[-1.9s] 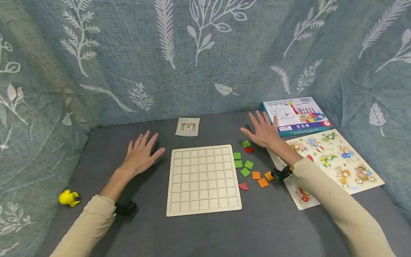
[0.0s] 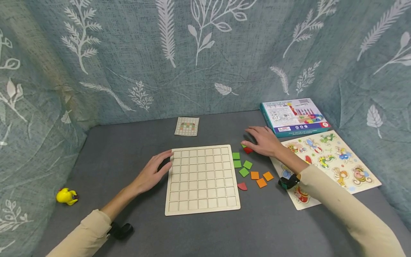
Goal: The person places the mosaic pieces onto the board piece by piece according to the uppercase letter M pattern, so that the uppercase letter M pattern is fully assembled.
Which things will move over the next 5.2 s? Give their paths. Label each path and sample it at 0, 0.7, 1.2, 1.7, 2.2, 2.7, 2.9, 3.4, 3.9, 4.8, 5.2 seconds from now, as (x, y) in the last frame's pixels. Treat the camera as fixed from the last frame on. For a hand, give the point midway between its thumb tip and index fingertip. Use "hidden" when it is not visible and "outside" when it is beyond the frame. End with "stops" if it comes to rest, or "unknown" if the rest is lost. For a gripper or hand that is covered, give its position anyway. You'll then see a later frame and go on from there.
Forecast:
left hand: (166, 157) (166, 166) (165, 169) (162, 172) (164, 176) (163, 178) (164, 178) (165, 174) stops
right hand: (235, 137) (235, 142) (235, 145) (235, 149) (234, 150) (233, 150) (234, 150) (234, 149) (236, 150) stops

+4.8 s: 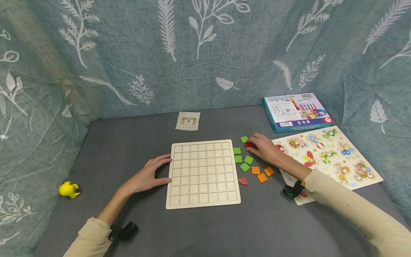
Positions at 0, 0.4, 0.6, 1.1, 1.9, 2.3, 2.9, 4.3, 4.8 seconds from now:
red quarter-circle mosaic piece: (249, 145) (248, 146) (248, 146) (246, 141) (223, 152) (221, 153) (219, 152) (208, 157) (207, 162)
right hand: (237, 146) (238, 147) (238, 148) (236, 143) (215, 153) (213, 154) (211, 154) (200, 159) (199, 163)

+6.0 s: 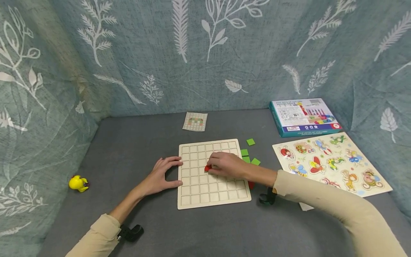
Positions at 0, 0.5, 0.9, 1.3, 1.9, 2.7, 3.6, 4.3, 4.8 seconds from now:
red quarter-circle mosaic piece: (208, 168) (201, 167) (199, 166) (198, 166) (196, 166) (194, 164) stops
right hand: (201, 168) (194, 168) (193, 167) (191, 166) (189, 166) stops

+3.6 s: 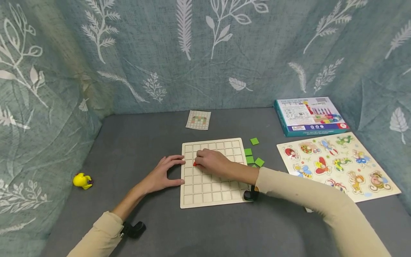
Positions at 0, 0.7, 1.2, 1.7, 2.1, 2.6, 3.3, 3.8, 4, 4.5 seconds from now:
right hand: (190, 164) (190, 165) (190, 165) (189, 164) (191, 164) (208, 157) (227, 148) (236, 147) (241, 147) (242, 147)

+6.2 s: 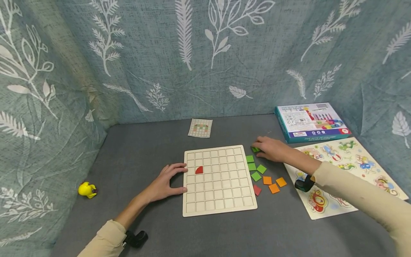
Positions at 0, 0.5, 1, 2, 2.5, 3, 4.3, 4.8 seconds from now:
green square mosaic piece: (256, 149) (255, 151) (255, 150) (255, 150) (256, 150) (256, 149) (244, 148) (239, 152)
right hand: (244, 151) (244, 153) (244, 152) (243, 152) (243, 153) (243, 152) (230, 149) (226, 153)

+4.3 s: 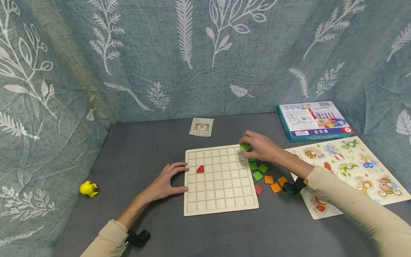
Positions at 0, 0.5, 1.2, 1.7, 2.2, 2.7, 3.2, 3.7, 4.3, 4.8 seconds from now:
green square mosaic piece: (245, 147) (241, 151) (232, 160) (225, 165) (219, 169) (212, 171) (207, 172) (203, 173) (201, 176) (200, 176)
right hand: (231, 149) (228, 153) (219, 162) (213, 165) (208, 169) (200, 172) (194, 173) (191, 173) (190, 177) (189, 178)

